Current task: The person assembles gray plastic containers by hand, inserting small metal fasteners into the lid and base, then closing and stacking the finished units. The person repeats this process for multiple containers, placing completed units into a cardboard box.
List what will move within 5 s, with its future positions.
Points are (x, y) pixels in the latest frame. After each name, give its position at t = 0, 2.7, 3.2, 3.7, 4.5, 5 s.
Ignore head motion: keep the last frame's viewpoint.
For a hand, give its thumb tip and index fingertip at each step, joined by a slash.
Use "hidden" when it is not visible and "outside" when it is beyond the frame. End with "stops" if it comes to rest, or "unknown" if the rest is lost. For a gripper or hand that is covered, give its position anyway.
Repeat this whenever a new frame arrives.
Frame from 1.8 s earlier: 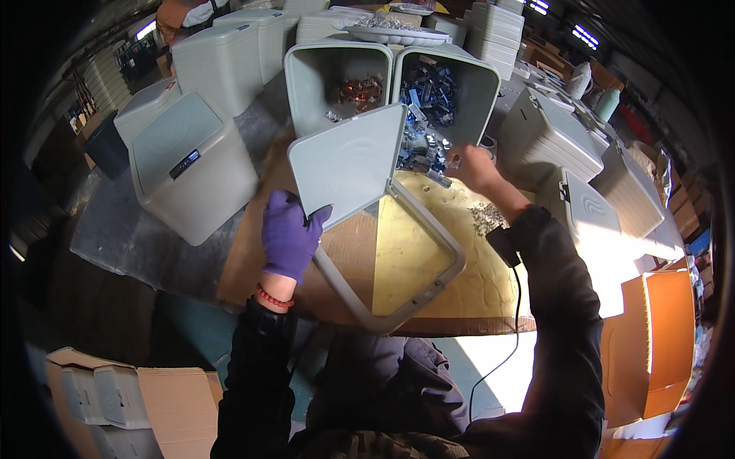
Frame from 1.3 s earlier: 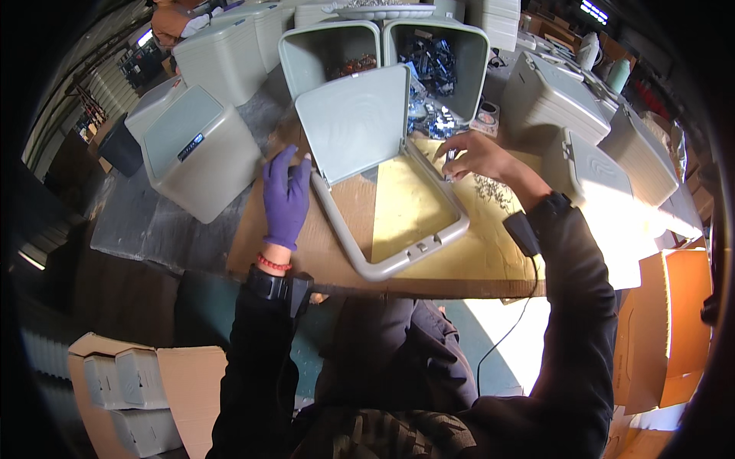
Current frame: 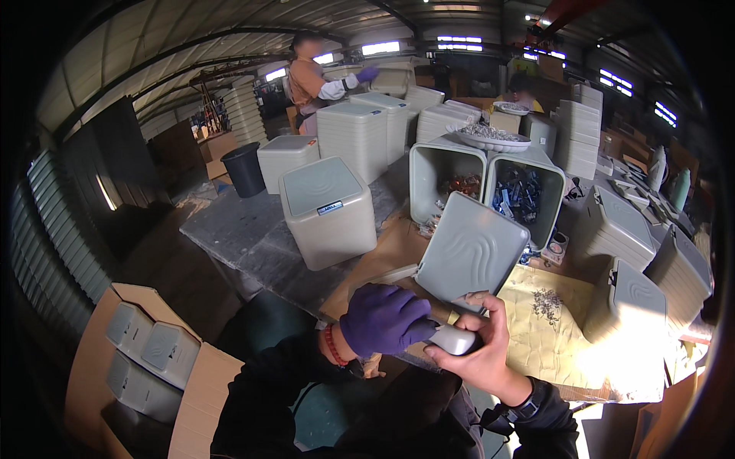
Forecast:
gray hinged plastic lid: (462, 270) (322, 181) stops
gray hinged plastic lid: (637, 298) (637, 298) (637, 298) (637, 298) (505, 359) (470, 275)
right hand: (427, 352)/(467, 301) (672, 287)/(675, 260) (656, 317)/(658, 300) (663, 325)/(663, 315) (566, 309)/(563, 285) (539, 307)/(538, 301)

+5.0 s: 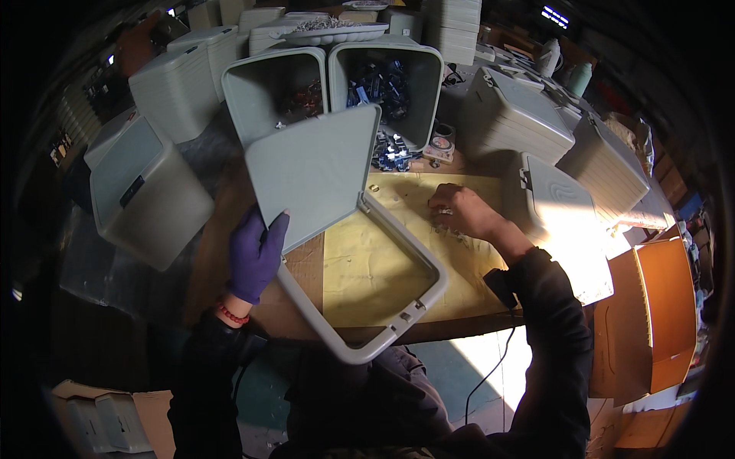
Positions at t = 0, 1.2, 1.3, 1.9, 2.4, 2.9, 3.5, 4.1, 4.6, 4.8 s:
gray hinged plastic lid: (333, 209) (327, 214) (327, 213) (325, 209) (324, 203) (316, 211) (316, 208) stops
left hand: (284, 219)/(280, 211) (302, 236)/(300, 213) (305, 239)/(301, 214) (303, 236)/(300, 219) (308, 239)/(304, 224) (287, 229)/(288, 226) (297, 233)/(295, 224) stops
right hand: (438, 219)/(434, 211) (308, 262)/(310, 258) (310, 260)/(309, 258) (309, 262)/(306, 256) (333, 243)/(343, 217) (429, 226)/(432, 214) (378, 213)/(371, 208) (368, 196)/(372, 191) (368, 202)/(369, 199) (364, 189)/(375, 178)

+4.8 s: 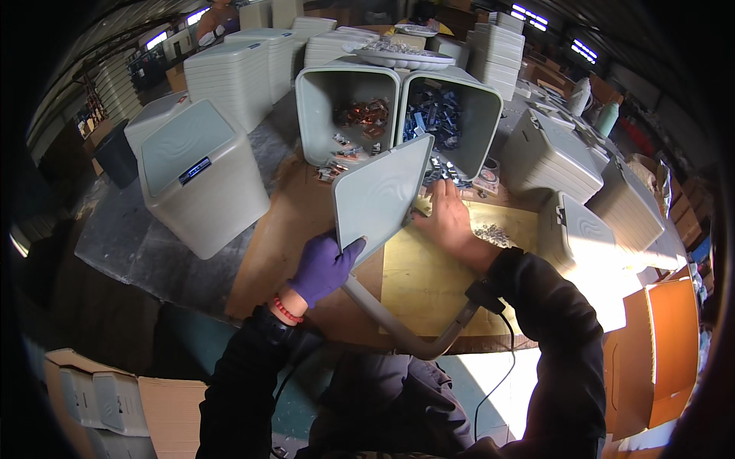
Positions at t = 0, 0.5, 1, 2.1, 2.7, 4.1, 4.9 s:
gray hinged plastic lid: (382, 218) (371, 204) (375, 210) (369, 208) (388, 227) (376, 268) (182, 135)
shiny blue latch button: hidden (444, 165) (442, 233) hidden hidden (405, 324) (191, 164)
left hand: (364, 243)/(359, 237) (337, 224)/(324, 204) (291, 215)/(271, 191) (419, 314)/(415, 294) (376, 345)/(363, 317) (396, 341)/(393, 304) (187, 189)/(171, 155)
right hand: (419, 210)/(430, 201) (457, 186)/(447, 176) (449, 237)/(447, 227) (467, 284)/(470, 234) (388, 369)/(392, 307) (439, 333)/(475, 261) (473, 335)/(501, 272)

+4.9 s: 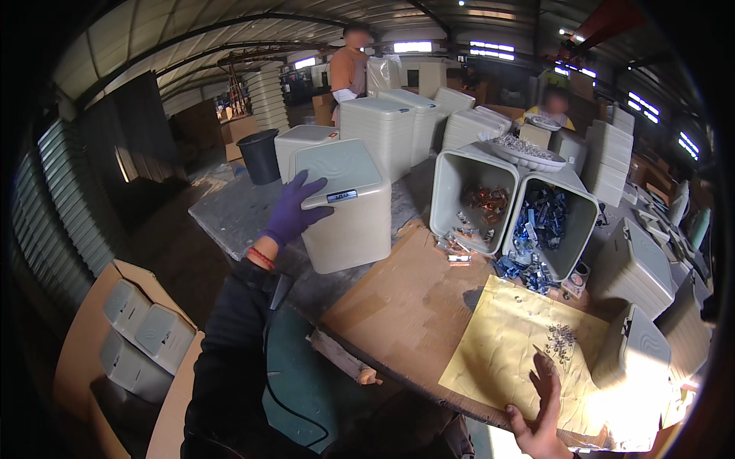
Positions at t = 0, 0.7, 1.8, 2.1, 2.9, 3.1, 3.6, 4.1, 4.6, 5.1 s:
gray hinged plastic lid: (647, 356) (647, 356) (477, 294) (475, 297) (486, 295) (485, 295) (483, 293) (475, 293) stops
small metal spring: hidden hidden hidden hidden hidden hidden hidden hidden (550, 324) (509, 306)
left hand: (328, 213)/(323, 181) (331, 212)/(321, 176) (457, 304)/(452, 297) (452, 303)/(451, 293) (460, 307)/(461, 293) (460, 307)/(461, 294) (456, 301)/(460, 291) (447, 298)/(447, 295) (448, 301)/(449, 298) (455, 302)/(452, 298)
right hand: (512, 410)/(553, 358) (656, 406)/(670, 389) (548, 340)/(552, 334) (552, 334)/(557, 327) (454, 330)/(455, 324) (451, 331)/(453, 329) (448, 330)/(456, 327) (559, 323)/(560, 316) (555, 324)/(558, 319) (522, 318)/(517, 310)

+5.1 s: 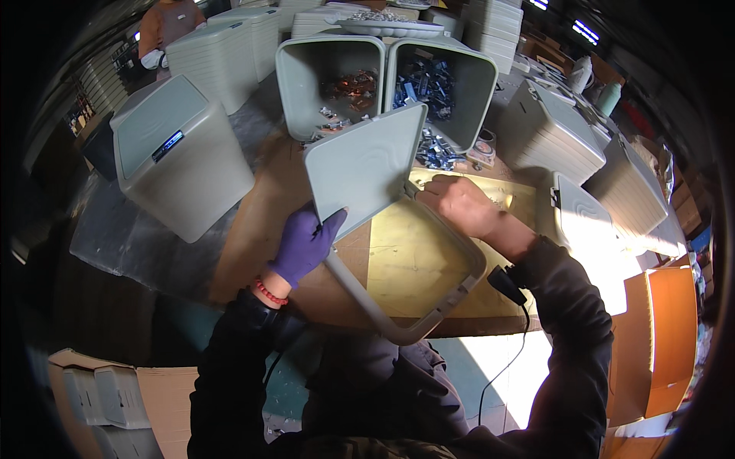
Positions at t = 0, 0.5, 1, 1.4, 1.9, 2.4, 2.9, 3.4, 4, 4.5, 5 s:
gray hinged plastic lid: (371, 195) (372, 193) (370, 192) (371, 191) (370, 192) (350, 185) (354, 183) (346, 186) (384, 197) (365, 208) (363, 250)
shiny blue latch button: hidden hidden hidden hidden hidden (456, 150) (441, 186) hidden hidden hidden (386, 307)
left hand: (345, 212)/(341, 208) (345, 213)/(344, 205) (347, 214)/(344, 207) (347, 212)/(343, 206) (348, 213)/(343, 210) (318, 197)/(308, 186) (304, 188)/(291, 178) (422, 324)/(404, 256) (362, 317)/(347, 297) (384, 343)/(373, 297) (388, 346)/(376, 292)
right hand: (434, 205)/(424, 197) (409, 185)/(409, 180) (410, 186)/(415, 181) (415, 188)/(416, 187) (410, 187)/(415, 175) (464, 157)/(456, 146) (443, 180)/(447, 157) (399, 295)/(401, 268) (384, 350)/(385, 291) (388, 335)/(421, 255) (434, 288)/(457, 227)

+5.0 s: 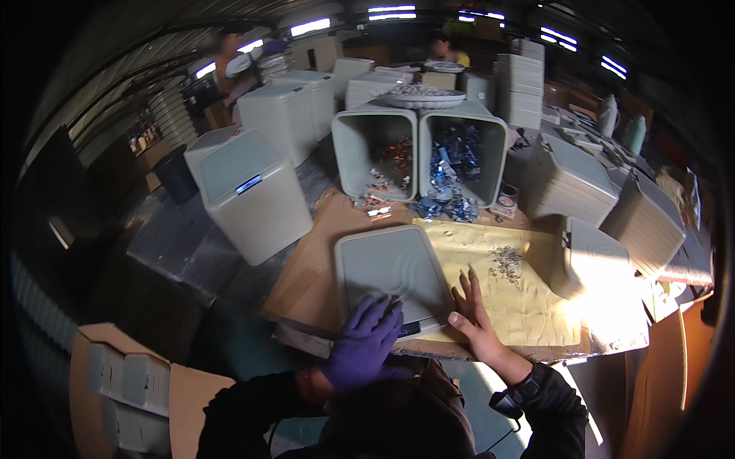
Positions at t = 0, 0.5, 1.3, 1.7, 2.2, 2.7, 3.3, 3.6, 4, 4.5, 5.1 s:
gray hinged plastic lid: (393, 281) (247, 178) (238, 158) stops
gray hinged plastic lid: (599, 258) (599, 258) (609, 238) (437, 377) (402, 242) (405, 245) (408, 239) (407, 239) (403, 239) stops
shiny blue latch button: (408, 329) (268, 220) (247, 177) stops
left hand: (406, 364)/(401, 317) (264, 245)/(244, 211) (323, 239)/(317, 196) (412, 334)/(432, 302) (381, 253)/(378, 247) (390, 259)/(384, 257) (384, 256)/(381, 242) (382, 255)/(380, 242) (379, 253)/(378, 243) (389, 263)/(389, 253) (379, 253)/(380, 250)
right hand: (449, 317)/(474, 269) (484, 321)/(516, 264) (622, 273)/(627, 259) (487, 317)/(479, 291) (495, 253)/(493, 246) (495, 241)/(497, 236) (386, 280)/(381, 276) (387, 283)/(386, 281) (380, 284)/(381, 282) (412, 271)/(426, 251) (502, 249)/(503, 242)

